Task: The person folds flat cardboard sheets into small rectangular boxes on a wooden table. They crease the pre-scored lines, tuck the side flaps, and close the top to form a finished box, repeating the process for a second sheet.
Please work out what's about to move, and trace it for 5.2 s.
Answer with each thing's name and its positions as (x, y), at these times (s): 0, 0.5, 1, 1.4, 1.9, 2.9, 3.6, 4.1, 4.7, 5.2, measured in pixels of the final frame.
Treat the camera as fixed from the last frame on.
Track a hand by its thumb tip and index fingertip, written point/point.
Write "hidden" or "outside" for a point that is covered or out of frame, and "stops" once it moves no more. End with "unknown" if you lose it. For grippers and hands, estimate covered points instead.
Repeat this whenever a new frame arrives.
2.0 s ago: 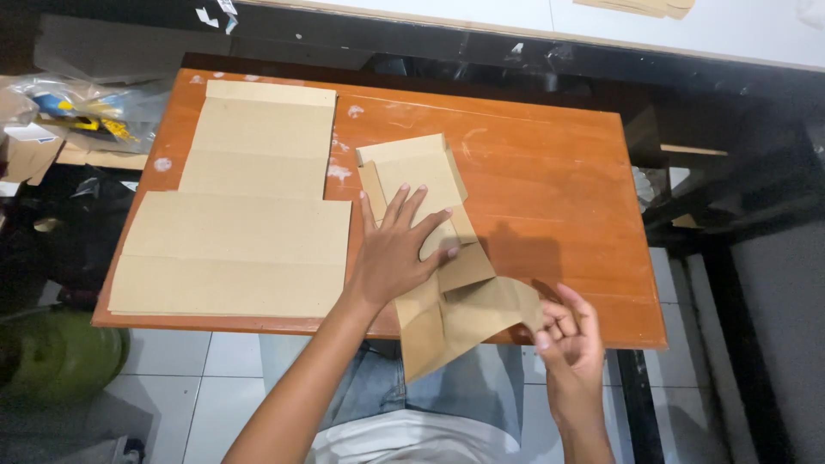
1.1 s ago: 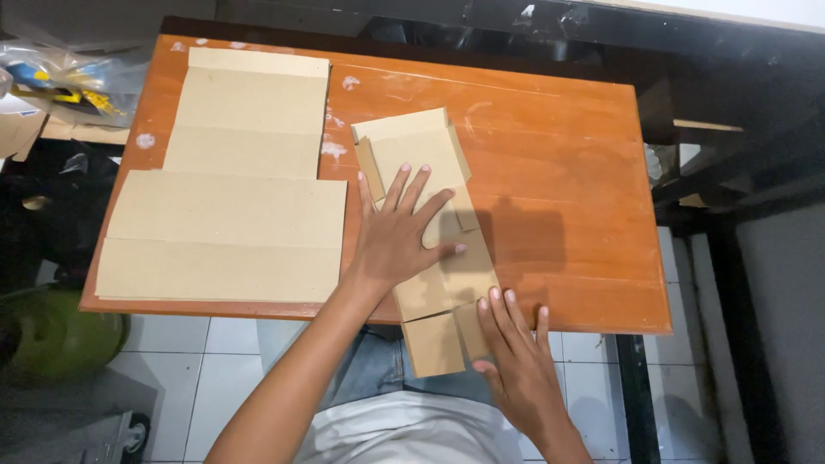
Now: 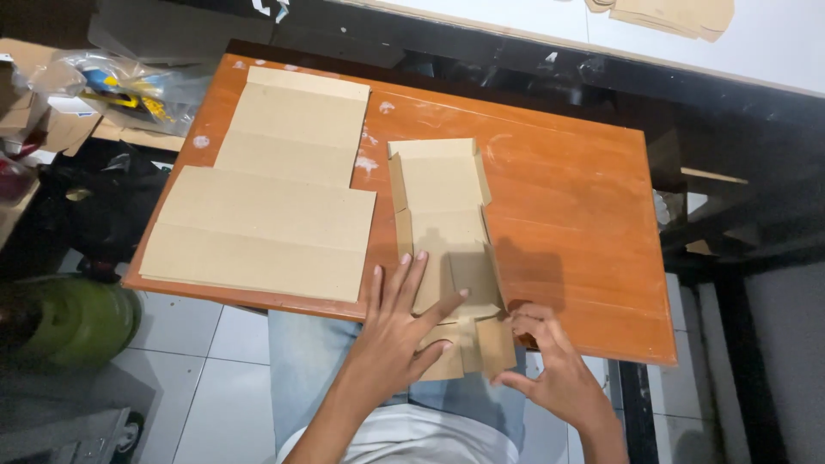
brown cardboard folding box: (449, 255) (439, 254) (431, 242) (431, 232) (435, 240) (455, 241) (453, 244) (473, 259) (459, 273) (448, 272)
left hand: (451, 339)/(467, 290) (465, 343)/(444, 302) (472, 350)/(438, 314) (414, 293)/(407, 266) (399, 284)/(389, 219) (432, 279)/(389, 210) (426, 276)/(394, 211) (427, 255)/(417, 231) (412, 246)/(409, 216) (396, 240)/(407, 208)
right hand: (492, 379)/(508, 326) (475, 374)/(470, 300) (488, 270)/(491, 230) (476, 239)/(476, 230) (513, 260)/(499, 242) (513, 287)/(516, 210) (524, 283)/(513, 222) (514, 262)/(504, 249) (410, 233)/(425, 161) (445, 184)/(438, 165)

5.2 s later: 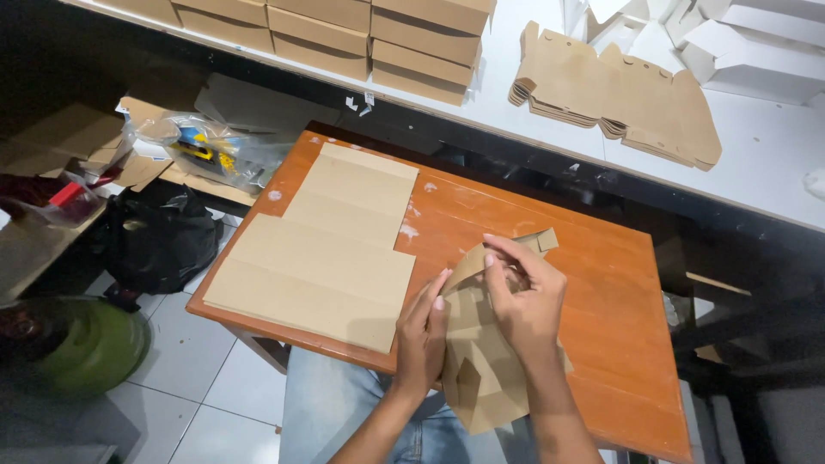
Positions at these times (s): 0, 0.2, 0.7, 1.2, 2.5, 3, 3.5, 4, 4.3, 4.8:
brown cardboard folding box: (483, 333) (481, 331) (492, 347) (504, 333) (505, 339) (506, 349) (511, 356) (505, 351) (507, 354) (503, 346)
left hand: (439, 299)/(449, 272) (430, 297)/(446, 275) (455, 314)/(456, 275) (441, 306)/(451, 276) (465, 333)/(463, 312) (460, 337)/(461, 325) (487, 382)/(476, 330) (475, 387)/(428, 304) (462, 392)/(451, 317) (456, 360)/(451, 311)
right hand: (491, 256)/(485, 240) (496, 250)/(486, 234) (463, 289)/(450, 257) (556, 259)/(550, 239) (535, 328)/(538, 286) (553, 332)/(564, 314) (515, 386)/(522, 321) (527, 355)/(523, 317) (526, 352)/(523, 312) (525, 347)/(524, 312)

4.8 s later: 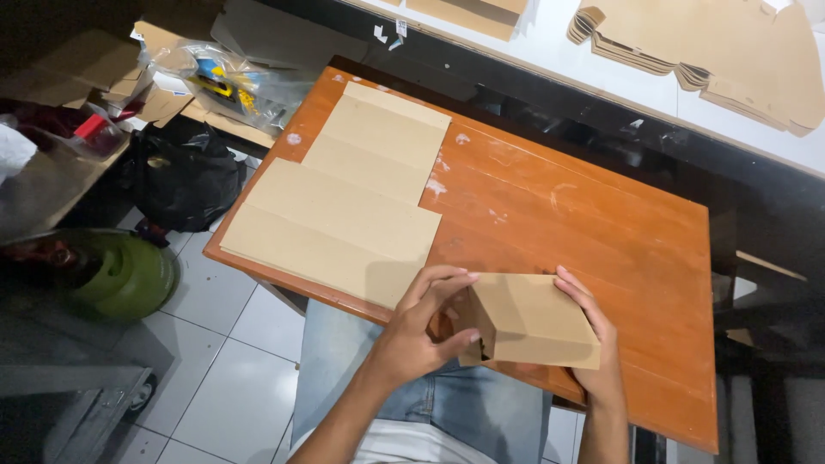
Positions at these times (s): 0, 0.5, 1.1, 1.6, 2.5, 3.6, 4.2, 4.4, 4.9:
brown cardboard folding box: (528, 320) (515, 315) (518, 322) (511, 320) (514, 315) (509, 310) (519, 309) (518, 307) (512, 287)
left hand: (477, 332)/(476, 280) (449, 293)/(445, 269) (462, 348)/(466, 297) (447, 341)/(461, 297) (468, 354)/(465, 299) (468, 350)/(470, 303) (484, 355)/(481, 282) (475, 352)/(482, 291) (452, 302)/(454, 260)
right hand: (552, 321)/(554, 283) (548, 325)/(552, 287) (542, 329)/(549, 281) (552, 378)/(564, 307) (577, 342)/(569, 309) (562, 341)/(566, 310) (564, 351)/(561, 261) (563, 350)/(545, 273) (540, 332)/(537, 267)

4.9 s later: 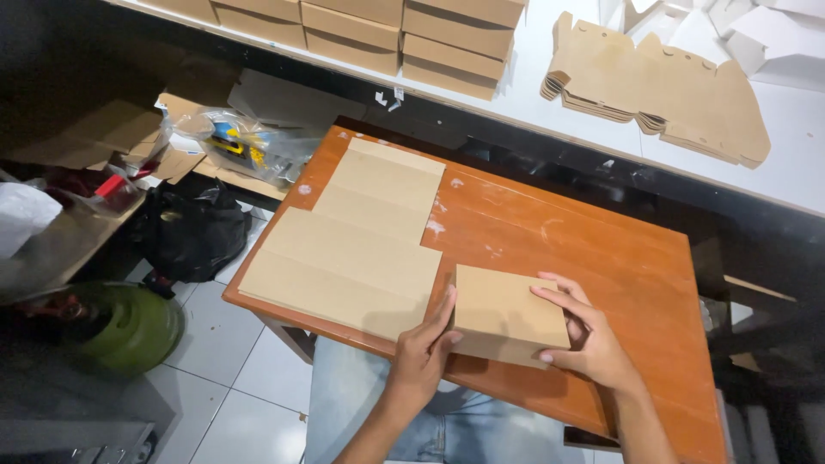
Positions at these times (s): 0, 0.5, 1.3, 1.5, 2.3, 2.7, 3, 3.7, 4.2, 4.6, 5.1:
brown cardboard folding box: (509, 316) outside outside outside hidden hidden hidden hidden hidden hidden hidden
flat T-shaped cardboard sheet: (361, 238) (361, 238) (361, 238) (361, 238) (361, 238) (371, 243) (377, 245) (497, 289) (550, 306) (554, 304) (545, 305)
left hand: (454, 332)/(454, 292) (385, 281)/(387, 274) (375, 281)/(380, 275) (376, 281)/(381, 274) (316, 314)/(323, 293) (315, 298)/(321, 297) (323, 288)/(332, 283) (367, 351)/(370, 313) (490, 346)/(491, 308) (508, 369)/(519, 319) (500, 417)/(513, 325)
right hand: (539, 357)/(531, 296) (526, 8)/outside outside unknown

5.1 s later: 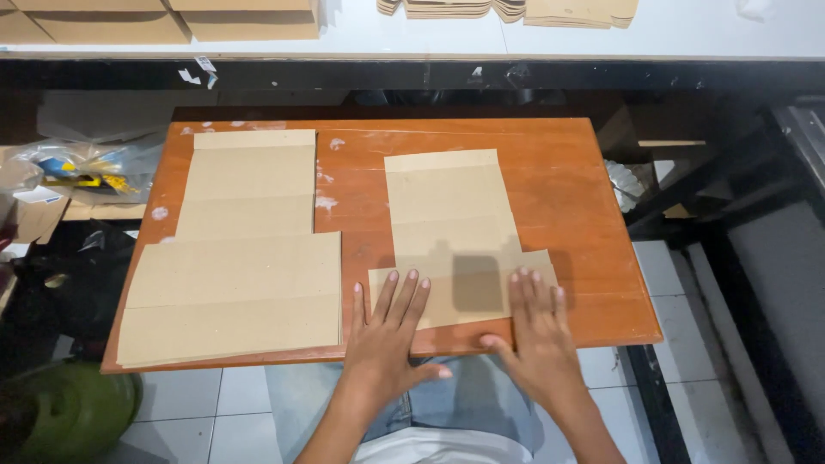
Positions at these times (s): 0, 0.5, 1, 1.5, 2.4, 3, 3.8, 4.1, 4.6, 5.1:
flat T-shaped cardboard sheet: (456, 247) (466, 279) (464, 265) (462, 267) (466, 266) (452, 269) (451, 260) (454, 265) (452, 264) (455, 272)
left hand: (447, 369)/(425, 282) (412, 340)/(420, 336) (443, 315)/(445, 278) (440, 310)/(434, 270) (440, 312)/(433, 257) (423, 353)/(439, 307) (446, 361)/(459, 331) (440, 341)/(448, 318) (422, 184)/(411, 166) (426, 174)/(415, 180)
right hand: (483, 342)/(508, 279) (508, 339)/(505, 330) (483, 279)/(464, 257) (492, 288)/(507, 250) (454, 299)/(450, 261) (462, 375)/(457, 358) (404, 182)/(404, 134) (418, 204)/(410, 177) (445, 185)/(433, 175) (457, 170)/(451, 169)

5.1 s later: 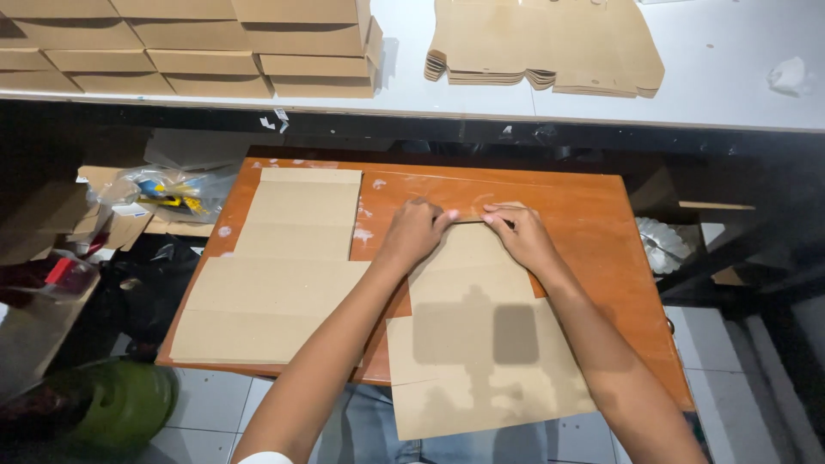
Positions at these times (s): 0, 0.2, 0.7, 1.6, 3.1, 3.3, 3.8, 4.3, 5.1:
flat T-shaped cardboard sheet: (480, 317) (482, 328) (471, 308) (461, 285) (470, 307) (475, 307) (471, 303) (464, 292) (458, 294)
left hand: (456, 220)/(446, 225) (440, 219)/(440, 227) (444, 226)/(442, 224) (445, 251)/(448, 225) (414, 224)/(434, 199) (416, 233)/(433, 206) (416, 326)/(414, 294) (409, 373)/(391, 329) (420, 397)/(426, 389)
right hand: (485, 219)/(480, 218) (486, 229)/(485, 228) (495, 226)/(491, 199) (487, 261)/(475, 256) (502, 381)/(493, 327) (472, 436)/(481, 358) (499, 414)/(472, 349) (439, 398)/(455, 321) (421, 420)/(421, 350)

